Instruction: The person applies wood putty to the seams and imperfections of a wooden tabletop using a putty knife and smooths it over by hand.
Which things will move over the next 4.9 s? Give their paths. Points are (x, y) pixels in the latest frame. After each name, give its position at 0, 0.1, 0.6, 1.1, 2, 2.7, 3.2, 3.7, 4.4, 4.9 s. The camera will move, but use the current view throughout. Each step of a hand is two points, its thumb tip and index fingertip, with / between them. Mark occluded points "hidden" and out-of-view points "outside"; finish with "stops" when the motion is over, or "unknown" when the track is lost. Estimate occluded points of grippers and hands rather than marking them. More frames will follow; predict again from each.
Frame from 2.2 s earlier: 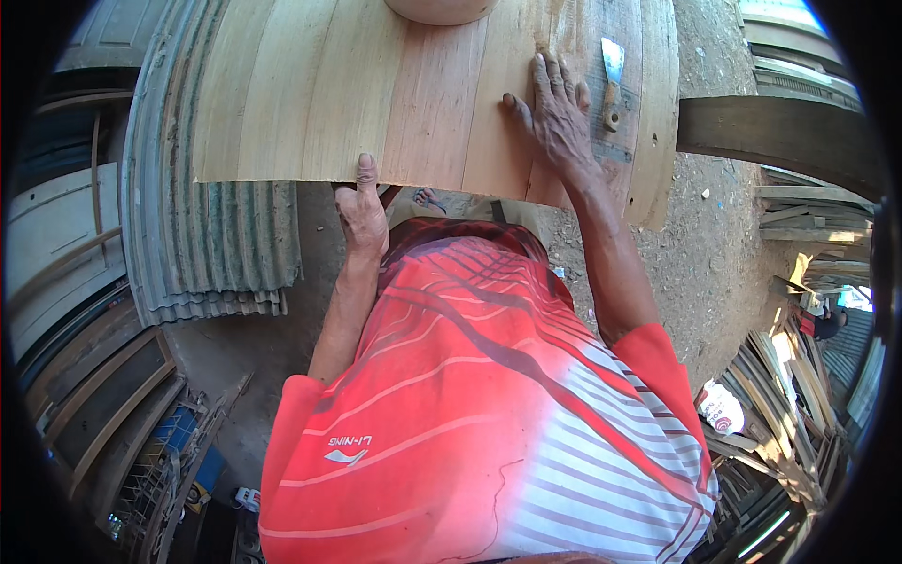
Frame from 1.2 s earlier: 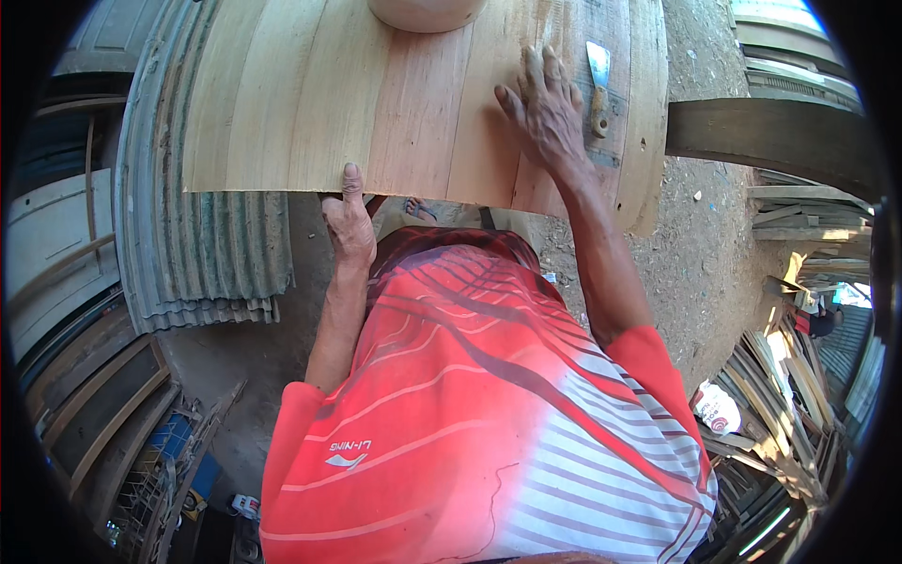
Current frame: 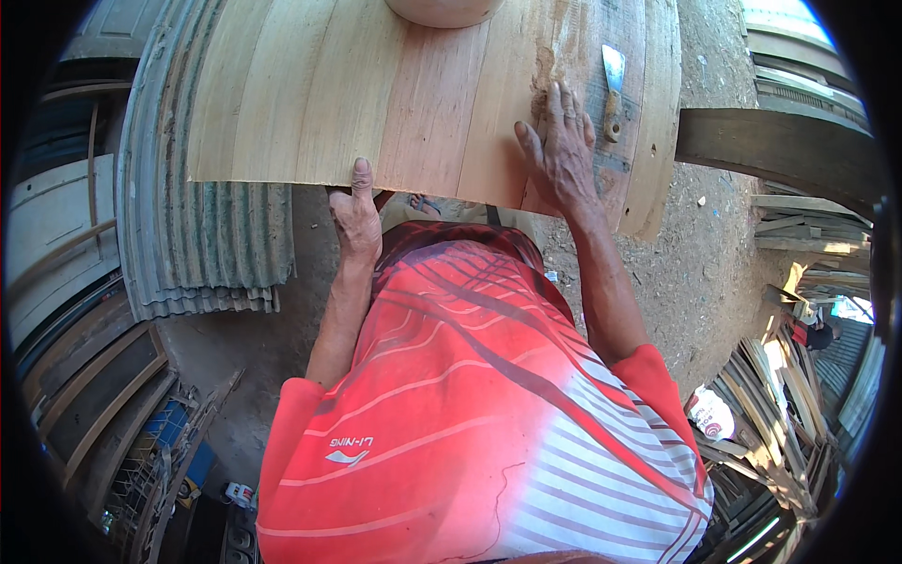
putty knife with wooden handle: (615, 90) (615, 90) (615, 90) (615, 90) (615, 90) (564, 76) (565, 93) (547, 111) (573, 139) (580, 155)

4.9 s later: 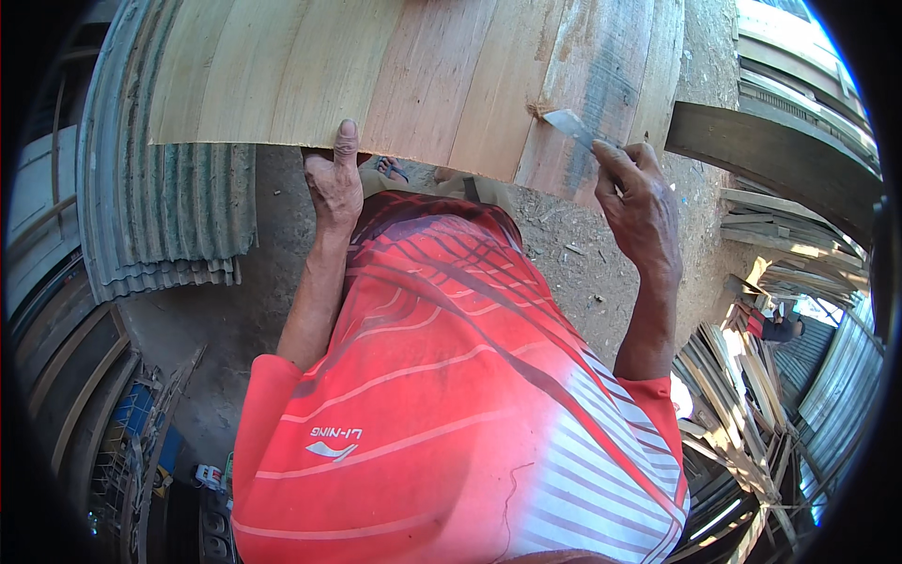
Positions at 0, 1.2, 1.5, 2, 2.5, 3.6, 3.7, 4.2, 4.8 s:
putty knife with wooden handle: (584, 137) (583, 141) (585, 138) (572, 133) (599, 141) (586, 77) (578, 41) (551, 129) (562, 119)
left hand: (348, 124)/(341, 124) (347, 122)/(336, 126) (344, 122)/(330, 125) (339, 123)/(321, 121) (340, 122)/(323, 119) (345, 121)/(329, 116) stops
right hand: (604, 172)/(600, 143) (597, 176)/(592, 141) (599, 174)/(590, 140) (598, 170)/(582, 139) (617, 171)/(608, 138) (606, 110)/(595, 84) (597, 74)/(588, 52) (573, 155)/(567, 131) (579, 150)/(580, 133)

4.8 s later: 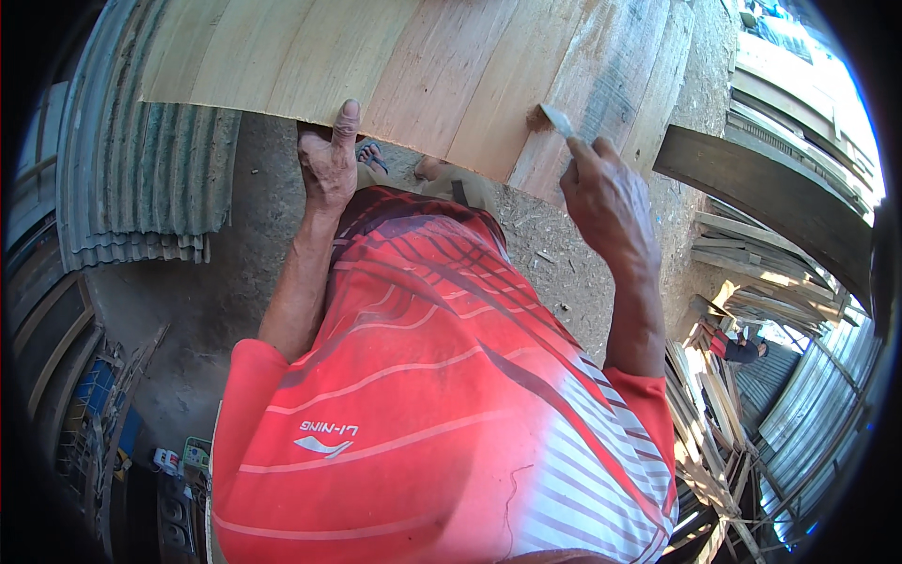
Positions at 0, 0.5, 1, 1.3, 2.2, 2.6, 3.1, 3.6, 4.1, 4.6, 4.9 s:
putty knife with wooden handle: (567, 130) (578, 137) (555, 160) (597, 160) (578, 143) (567, 143) (594, 129) (598, 136) stops
left hand: (352, 105)/(335, 97) (353, 105)/(337, 101) (345, 100)/(333, 103) (336, 97)/(331, 113) (314, 96)/(300, 106) (311, 99)/(301, 95) (324, 93)/(319, 114) (377, 107)/(370, 98) (388, 103)/(381, 92) (393, 101)/(393, 97) (391, 103)/(390, 96)
right hand: (578, 161)/(580, 146) (581, 177)/(584, 150) (563, 193)/(557, 161) (607, 190)/(601, 163) (585, 159)/(571, 139) (581, 161)/(567, 140) (596, 152)/(598, 127) (490, 161)/(529, 111) (490, 166)/(529, 119) (490, 172)/(523, 131) (494, 173)/(524, 134)

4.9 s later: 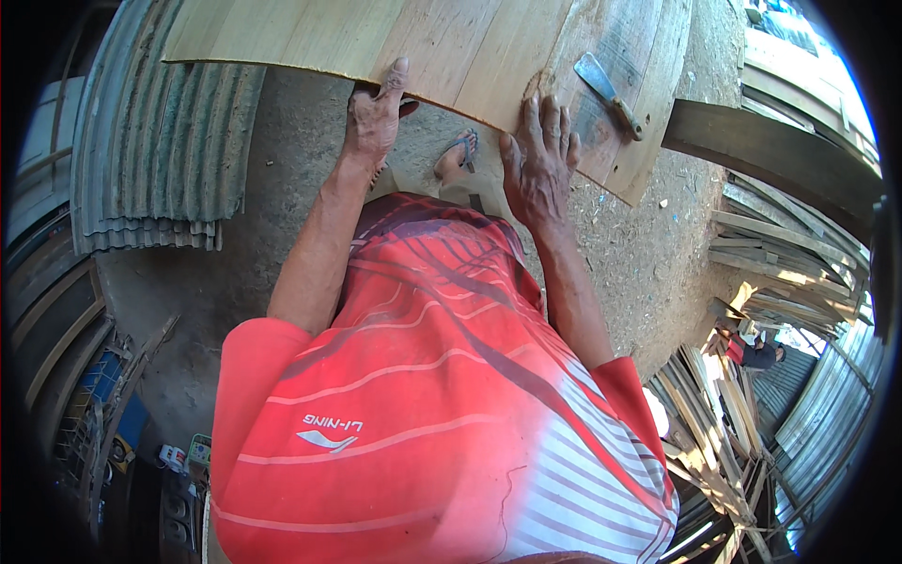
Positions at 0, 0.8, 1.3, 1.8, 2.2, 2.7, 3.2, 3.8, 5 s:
left hand: (404, 65)/(403, 65) (400, 66)/(400, 66) (494, 120)/(510, 136) (496, 118)/(512, 131) (492, 112)/(507, 131) (491, 111)/(507, 136) (492, 112)/(507, 139) stops
right hand: (507, 135)/(535, 98) (508, 152)/(535, 109) (508, 157)/(536, 112) (494, 168)/(526, 122) (489, 152)/(523, 105) (508, 139)/(545, 97) (517, 137)/(546, 98) (536, 112)/(561, 79) (536, 107)/(569, 75)

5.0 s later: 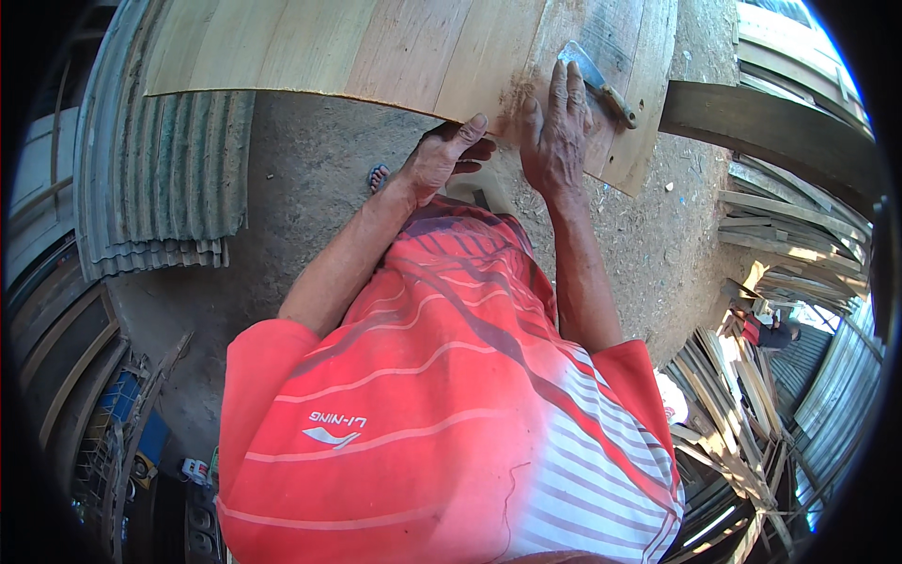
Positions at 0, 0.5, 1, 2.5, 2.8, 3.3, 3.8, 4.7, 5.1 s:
putty knife with wooden handle: (596, 83) (596, 83) (596, 83) (591, 95) (594, 97) (542, 109) (547, 86) (549, 92) (537, 89)
right hand: (523, 103)/(555, 66) (516, 104)/(542, 66) (525, 101)/(547, 65) (575, 97)/(606, 70) (593, 116)/(602, 94) (546, 135)/(549, 106) (551, 115)/(552, 87) (551, 121)/(549, 94) (539, 111)/(537, 90)

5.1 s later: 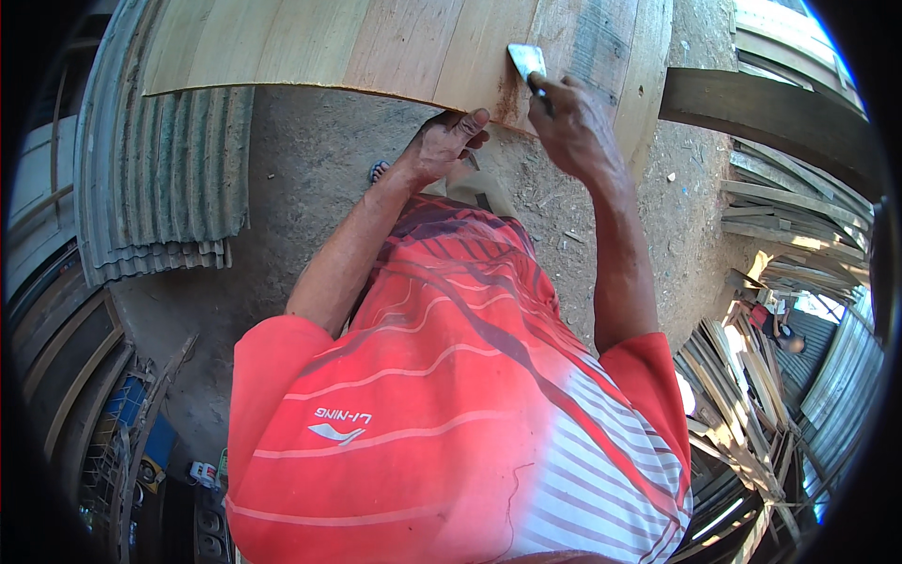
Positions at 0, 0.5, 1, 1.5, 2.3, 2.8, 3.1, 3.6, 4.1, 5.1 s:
putty knife with wooden handle: (534, 78) (542, 61) (524, 115) (516, 130) (552, 141) (508, 121) (538, 127) (628, 185) (616, 178) (585, 7)
left hand: (485, 113)/(485, 133) (492, 113)/(487, 129) (487, 110)/(485, 129) (475, 108)/(478, 123) (477, 139)/(452, 89) (476, 145)/(475, 93) (476, 148)/(461, 85) (467, 151)/(460, 86) unknown
right hand: (538, 99)/(534, 79) (549, 81)/(547, 72) (534, 139)/(530, 117) (526, 162)/(523, 142) (571, 166)/(560, 143) (526, 152)/(514, 123) (550, 163)/(553, 134) (623, 204)/(642, 185) (608, 197)/(630, 181) (594, 30)/(595, 13)

